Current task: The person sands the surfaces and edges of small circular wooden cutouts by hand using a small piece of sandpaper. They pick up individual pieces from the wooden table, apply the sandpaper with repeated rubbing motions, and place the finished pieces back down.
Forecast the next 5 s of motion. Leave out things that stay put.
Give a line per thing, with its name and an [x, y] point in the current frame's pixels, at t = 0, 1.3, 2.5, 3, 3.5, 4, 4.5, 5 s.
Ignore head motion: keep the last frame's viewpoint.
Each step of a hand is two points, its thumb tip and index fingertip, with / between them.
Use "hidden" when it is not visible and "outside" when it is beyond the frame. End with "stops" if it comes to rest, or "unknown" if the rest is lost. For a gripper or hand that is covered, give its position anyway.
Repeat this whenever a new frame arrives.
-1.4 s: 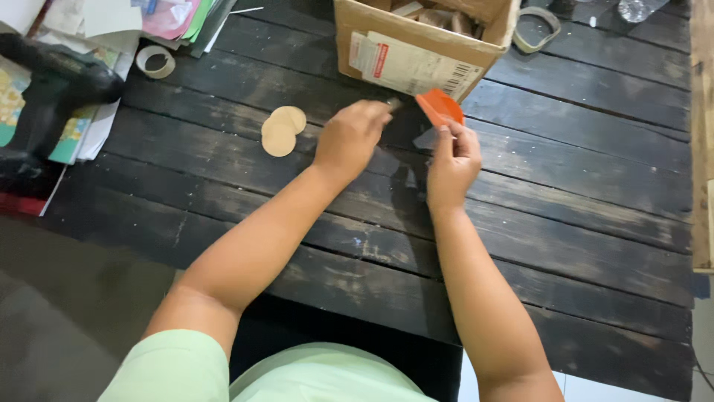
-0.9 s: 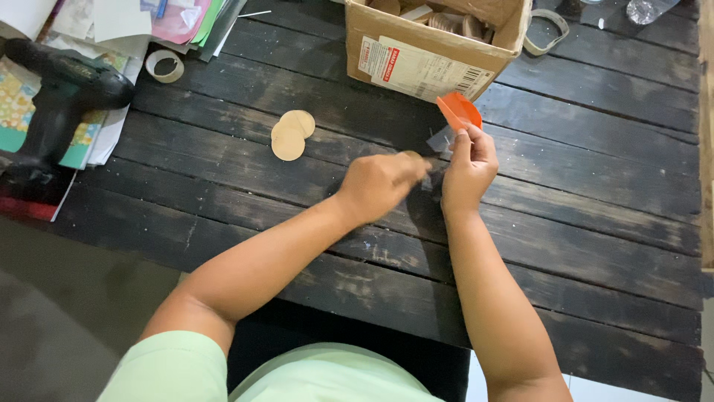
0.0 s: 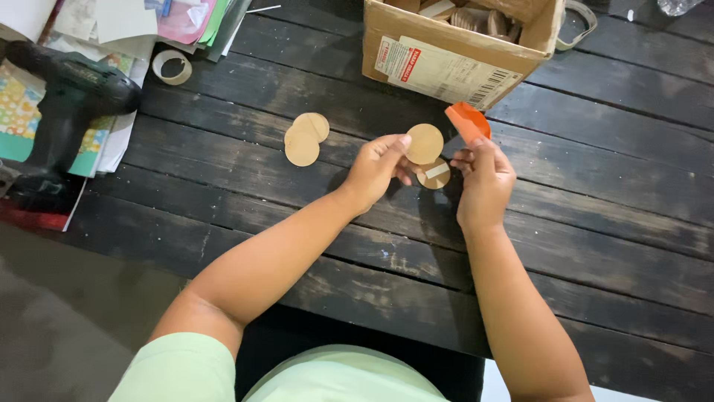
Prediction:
orange sandpaper piece: [469, 123] [433, 134] [440, 135] [429, 135] [428, 139] stops
left hand: [407, 141]/[416, 141] [416, 148]/[418, 134] [407, 142]/[404, 168] [408, 143]/[397, 161] stops
right hand: [478, 143]/[471, 143] [423, 152]/[433, 148] [429, 153]/[432, 132] [425, 156]/[418, 136] [417, 159]/[416, 140] stops

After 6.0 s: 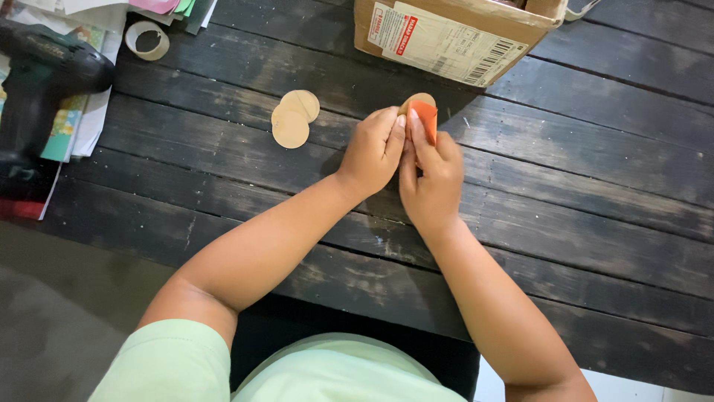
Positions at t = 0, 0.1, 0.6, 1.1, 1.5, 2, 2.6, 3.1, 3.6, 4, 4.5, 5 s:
orange sandpaper piece: [424, 119] [425, 118] [423, 118] [428, 115] [438, 110] [449, 108] [452, 107] [453, 106] [451, 104] [429, 109] [426, 110] [431, 104]
left hand: [401, 117]/[401, 137] [400, 116]/[401, 136] [398, 115]/[400, 138] [403, 117]/[408, 139] [399, 118]/[408, 138] [396, 118]/[410, 133] [400, 118]/[413, 135] [404, 117]/[405, 143] [403, 120]/[404, 145] [406, 123]/[411, 140] [409, 123]/[421, 134] [408, 124]/[414, 140]
right hand: [410, 142]/[409, 117] [411, 139]/[410, 117] [408, 143]/[407, 118] [409, 141]/[411, 114] [420, 138]/[424, 108] [430, 131]/[437, 102] [433, 132]/[439, 101] [435, 131]/[441, 101] [435, 133]/[436, 101] [420, 138]/[414, 112] [424, 139]/[410, 115] [431, 134]/[421, 124]

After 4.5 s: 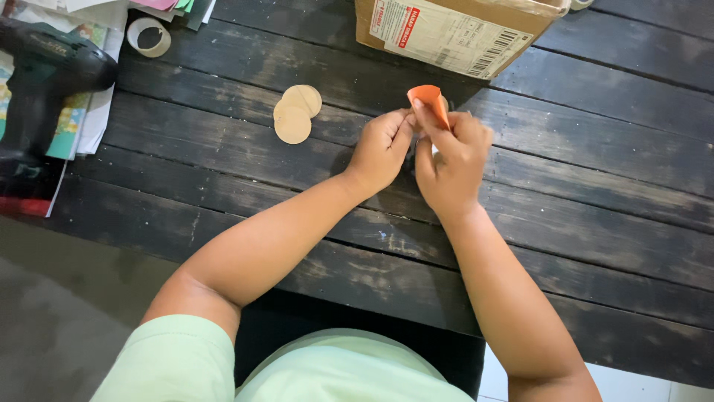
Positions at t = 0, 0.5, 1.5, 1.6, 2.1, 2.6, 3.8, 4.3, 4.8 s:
orange sandpaper piece: [430, 103] [434, 97] [448, 89] [432, 95] [453, 92] [458, 94] [446, 94] [457, 93] [453, 94]
plain round wooden disc: hidden hidden [428, 117] [428, 116] [425, 110] [423, 108] [421, 109] [420, 103] [417, 98]
left hand: [413, 116]/[424, 127] [412, 117]/[418, 134] [415, 119]/[419, 137] [413, 117]/[418, 135] [404, 116]/[417, 126] [406, 110]/[412, 133] [406, 114]/[414, 132] [401, 109]/[409, 132] [398, 106]/[403, 133]
right hand: [428, 132]/[413, 108] [435, 127]/[424, 117] [449, 117]/[438, 108] [429, 126]/[421, 134] [447, 120]/[439, 102] [445, 120]/[444, 96] [439, 123]/[431, 96] [446, 123]/[444, 95] [441, 125]/[437, 95]

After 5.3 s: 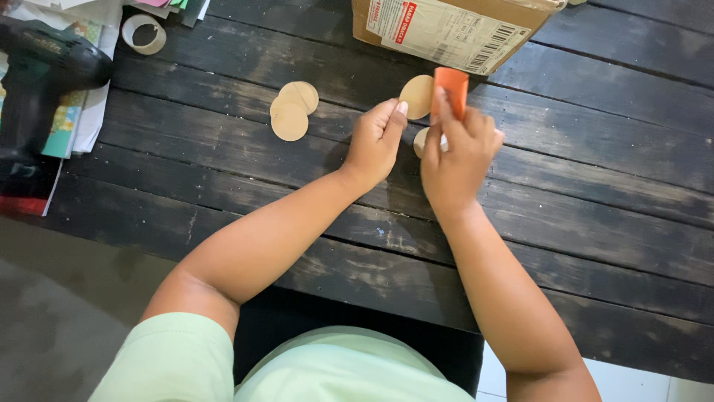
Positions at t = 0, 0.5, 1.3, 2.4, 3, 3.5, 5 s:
plain round wooden disc: [418, 97] [421, 101] [424, 105] [426, 110] [422, 113] [428, 113] [419, 97]
left hand: [400, 105]/[404, 131] [403, 108]/[406, 135] [406, 111]/[413, 132] [408, 115]/[418, 123] [413, 116]/[419, 133] [411, 116]/[416, 136] [402, 105]/[402, 133]
right hand: [438, 121]/[435, 91] [438, 122]/[435, 92] [447, 118]/[441, 88] [445, 119]/[439, 99] [433, 122]/[427, 120] [444, 117]/[443, 88] [441, 118]/[440, 91]

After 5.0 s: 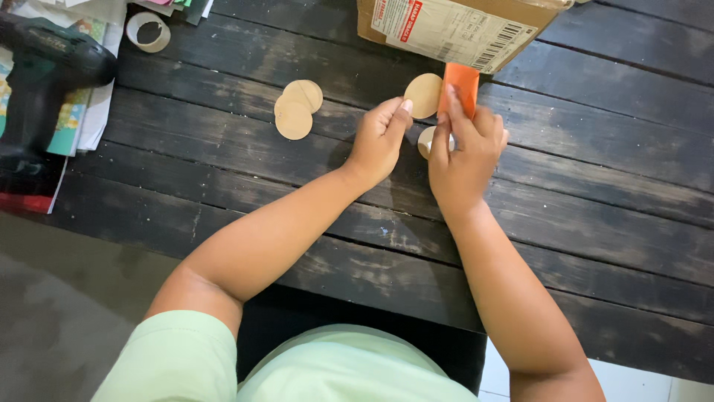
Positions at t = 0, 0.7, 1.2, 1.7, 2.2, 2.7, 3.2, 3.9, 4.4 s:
orange sandpaper piece: [460, 88] [458, 89] [461, 88] [453, 90] [451, 86] [442, 86] [436, 88] [446, 83] [457, 79]
plain round wooden disc: [424, 96] [423, 95] [426, 99] [425, 102] [427, 111] [426, 116] [430, 116] stops
left hand: [407, 104]/[407, 133] [406, 104]/[407, 130] [408, 103]/[407, 134] [409, 107]/[413, 134] [415, 114]/[422, 134] [421, 113]/[424, 133] [416, 115]/[426, 131] [421, 116]/[430, 131] [417, 117]/[420, 136]
right hand: [446, 118]/[446, 91] [441, 119]/[444, 93] [444, 119]/[445, 91] [437, 122]/[437, 94] [444, 117]/[435, 93] [440, 120]/[433, 117] [431, 118]/[425, 119] [452, 115]/[443, 107] [449, 108]/[449, 109]

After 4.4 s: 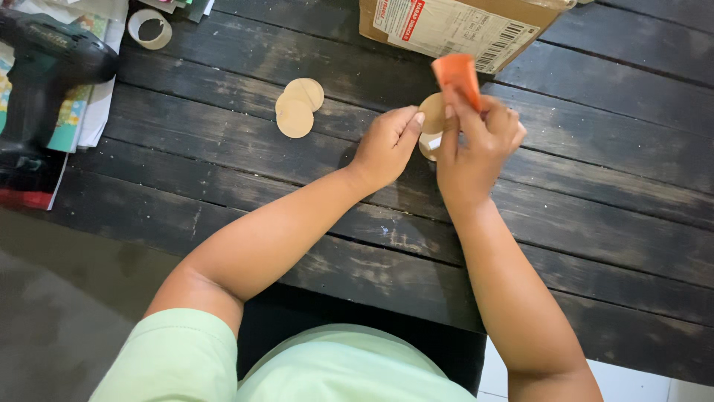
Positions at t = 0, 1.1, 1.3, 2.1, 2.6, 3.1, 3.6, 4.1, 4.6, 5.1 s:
orange sandpaper piece: [459, 78] [458, 86] [436, 92] [432, 95] [434, 94] [439, 93] [454, 87] [451, 86] [464, 84] [468, 80]
plain round wooden disc: [435, 113] [422, 95] [413, 98] [410, 97] [411, 97] [413, 96] [421, 93] [422, 95] [427, 97] [430, 100]
left hand: [418, 116]/[421, 135] [406, 103]/[408, 128] [406, 103]/[408, 130] [406, 103]/[413, 128] [409, 100]/[415, 128] [406, 102]/[407, 130] [405, 101]/[408, 127] [407, 103]/[410, 129] [410, 104]/[410, 132] [411, 105]/[416, 131]
right hand: [451, 106]/[450, 108] [446, 115]/[440, 96] [430, 122]/[419, 108] [425, 127]/[415, 110] [425, 130]/[417, 115] [430, 128]/[422, 106] [437, 121]/[435, 98] [441, 118]/[434, 95] [449, 115]/[446, 94] [452, 113]/[448, 92]

